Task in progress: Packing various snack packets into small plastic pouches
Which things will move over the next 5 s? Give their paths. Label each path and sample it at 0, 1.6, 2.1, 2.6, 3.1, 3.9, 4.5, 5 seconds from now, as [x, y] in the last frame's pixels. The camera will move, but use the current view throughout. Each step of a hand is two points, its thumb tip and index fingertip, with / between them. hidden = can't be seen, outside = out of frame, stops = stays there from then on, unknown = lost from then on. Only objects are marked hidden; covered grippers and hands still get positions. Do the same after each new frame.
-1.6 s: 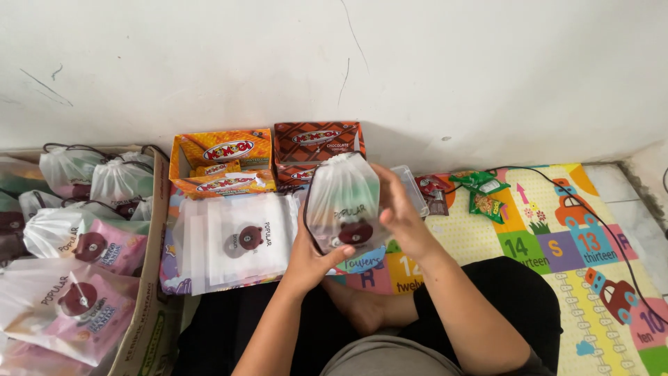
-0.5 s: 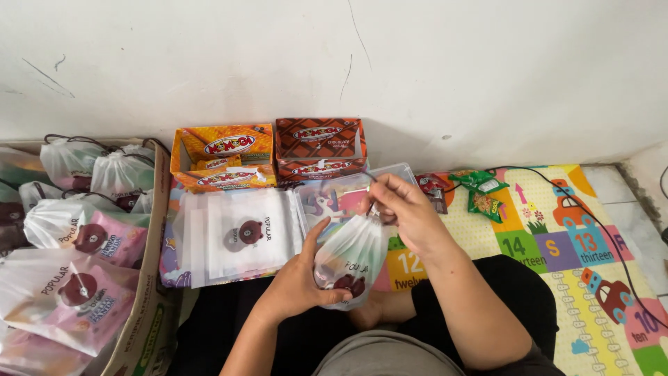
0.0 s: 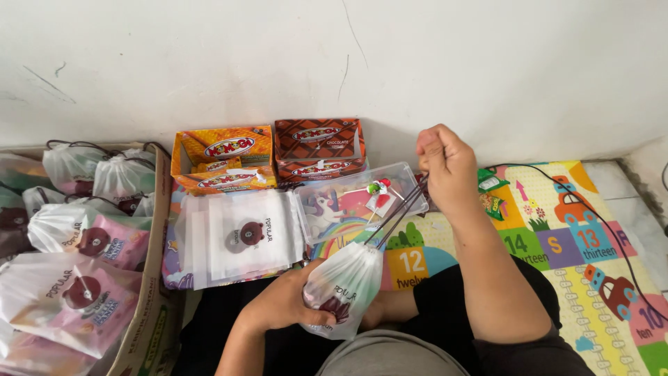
brown Hello Panda packet: [433, 191] [433, 191] [433, 191] [430, 190] [449, 171] [363, 198] [330, 200] [333, 207]
right hand: [426, 133]/[422, 157] [448, 187]/[443, 190] [461, 185]/[461, 182] [427, 205]/[429, 202] [451, 185]/[459, 180] [371, 218]/[379, 211] [343, 210]/[343, 186] [358, 190]/[352, 167]

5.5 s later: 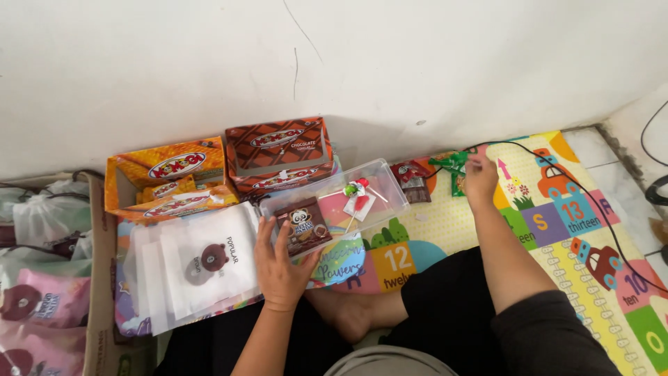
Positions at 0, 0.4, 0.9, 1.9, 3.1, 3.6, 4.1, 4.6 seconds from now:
brown Hello Panda packet: [303, 225] [303, 225] [303, 225] hidden [289, 220] [293, 205] [292, 195] hidden
green Garuda Rosta packet: [458, 185] [466, 183] [449, 200] [335, 201] [231, 205] [219, 209] [243, 187] [279, 214]
left hand: [319, 246]/[287, 223] [320, 245]/[291, 224] [314, 244]/[289, 227] [330, 193]/[324, 186] [249, 201]/[245, 199] [227, 214]/[215, 204] [289, 208]/[263, 179] [312, 225]/[295, 194]
right hand: [466, 162]/[468, 158] [465, 184]/[471, 181] [444, 197]/[462, 190] [341, 207]/[346, 178] [278, 222]/[276, 195] [285, 211]/[297, 179] [279, 195]/[294, 163] [198, 171]/[189, 169]

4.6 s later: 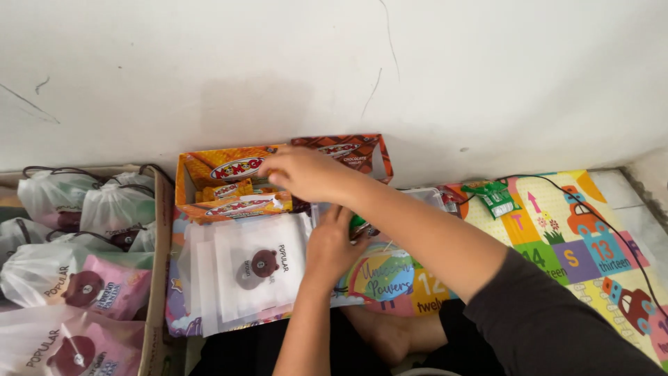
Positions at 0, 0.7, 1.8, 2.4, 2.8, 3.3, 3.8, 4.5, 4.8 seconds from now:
brown Hello Panda packet: hidden hidden [343, 204] [354, 224] [355, 220] [347, 224] stops
green Garuda Rosta packet: [358, 223] hidden [340, 180] [357, 202] [357, 200] [342, 202] stops
yellow Momogi packet: hidden [231, 186] [380, 207] [368, 237] [366, 232] [351, 247] stops
red Hello Panda packet: [450, 196] [450, 196] [450, 196] [450, 196] [450, 196] [450, 196] [450, 196] [452, 185] [485, 160]
left hand: [366, 239]/[352, 207] [357, 233]/[354, 220] [352, 216]/[324, 189] [344, 218]/[343, 204] [343, 220]/[341, 203] [333, 215]/[332, 202] [303, 203]/[288, 191] [306, 210]/[296, 203] [381, 221]/[382, 202]
right hand: [272, 176]/[262, 173] [239, 172]/[238, 180] [400, 194]/[409, 175] [375, 220]/[374, 211] [384, 226]/[385, 220] [380, 240]/[375, 231] [468, 203]/[475, 192] [454, 193]/[459, 190] [496, 180]/[495, 182]

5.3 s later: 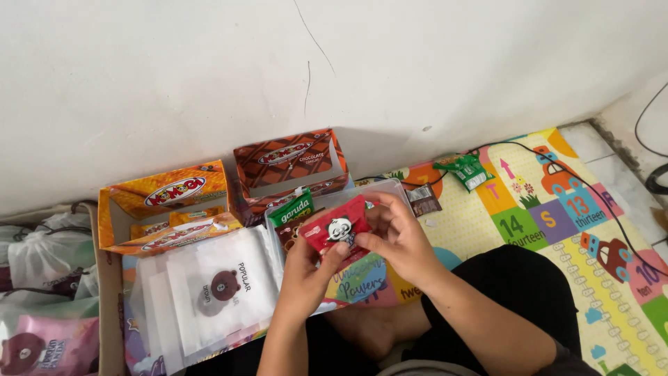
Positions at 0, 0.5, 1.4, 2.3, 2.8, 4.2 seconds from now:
red Hello Panda packet: [338, 231] [251, 236] [264, 236] [304, 225] [345, 249] [345, 226]
green Garuda Rosta packet: [451, 165] [451, 166] [448, 171] [440, 150] [342, 212] [341, 204]
left hand: [339, 243]/[335, 215] [247, 243]/[246, 253] [265, 246]/[247, 239] [303, 232]/[294, 222] [346, 255]/[332, 230] [280, 231]/[280, 205]
right hand: [358, 241]/[365, 198] [460, 162]/[465, 151] [450, 184]/[459, 161] [457, 159]/[452, 152] [390, 231]/[388, 187] [436, 180]/[447, 168]

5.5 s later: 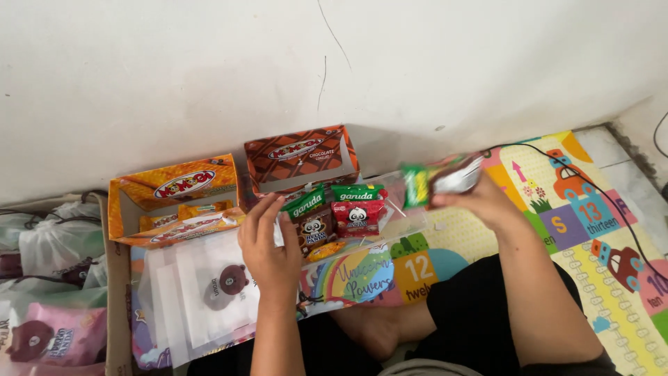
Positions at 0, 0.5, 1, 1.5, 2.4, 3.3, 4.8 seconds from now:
green snack packet: [420, 185] [415, 201] [335, 142] [333, 152] [312, 155] stops
brown Hello Panda packet: [456, 178] [401, 204] [366, 130] hidden hidden hidden hidden
frosted bear-print drawstring pouch: [230, 280] [230, 280] [230, 280] [230, 280] [226, 279] [223, 277] [287, 219]
left hand: [282, 214]/[283, 198] [275, 214]/[274, 199] [267, 221]/[253, 209] [276, 254]/[261, 242] [289, 256]/[262, 251] [278, 255]/[254, 250] [321, 236]/[326, 213]
right hand: [426, 201]/[443, 166] [392, 227]/[407, 171] [346, 157]/[373, 109] [343, 177]/[343, 129] [354, 248]/[348, 235] [346, 257]/[342, 256] [356, 238]/[343, 221]

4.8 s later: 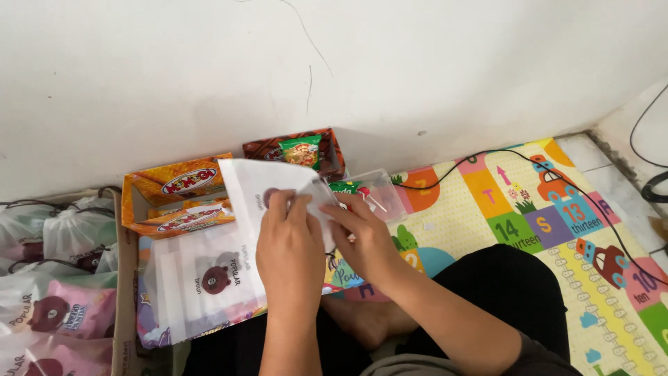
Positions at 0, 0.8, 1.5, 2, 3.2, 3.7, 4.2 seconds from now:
green Garuda Rosta packet: [343, 188] [333, 190] [346, 196] [366, 167] [322, 211] [336, 212] [321, 229]
frosted bear-print drawstring pouch: [271, 201] [231, 234] [255, 227] [258, 225] [323, 204] [339, 213] [330, 221]
left hand: [302, 219]/[307, 199] [218, 259]/[215, 219] [275, 241]/[275, 210] [278, 233]/[273, 201] [377, 252]/[394, 211] [258, 200]/[289, 194] [268, 194]/[293, 193]
right hand: [334, 223]/[322, 207] [343, 212]/[338, 200] [346, 201]/[350, 193] [388, 173]/[390, 169] [356, 230]/[355, 213] [374, 227]/[370, 218] [365, 228]/[358, 220]

